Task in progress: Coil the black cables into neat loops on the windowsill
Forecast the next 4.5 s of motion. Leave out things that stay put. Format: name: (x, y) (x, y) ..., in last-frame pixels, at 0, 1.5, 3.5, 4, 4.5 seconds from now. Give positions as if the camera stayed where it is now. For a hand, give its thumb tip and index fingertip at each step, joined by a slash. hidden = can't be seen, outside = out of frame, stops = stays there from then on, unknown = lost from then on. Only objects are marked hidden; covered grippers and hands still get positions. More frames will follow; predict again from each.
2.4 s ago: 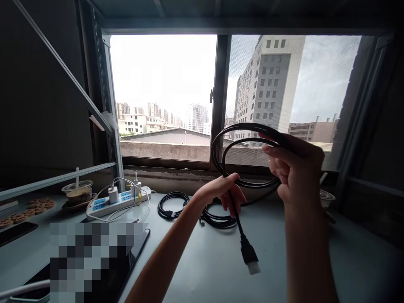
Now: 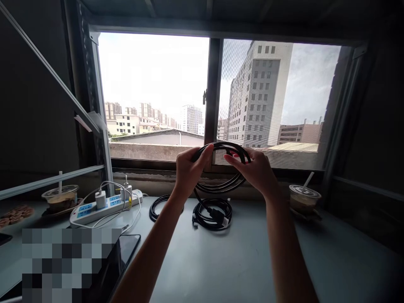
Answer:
long black HDMI cable: (220, 167) (212, 171) (221, 211) (216, 207) (216, 207)
left hand: (214, 147)/(203, 167) (199, 147)/(195, 161) (211, 200)/(210, 200) (183, 194)/(186, 196) (182, 194)/(185, 196)
right hand: (225, 154)/(228, 157) (223, 157)/(218, 149) (224, 194)/(227, 194) (277, 164)/(279, 163) unknown

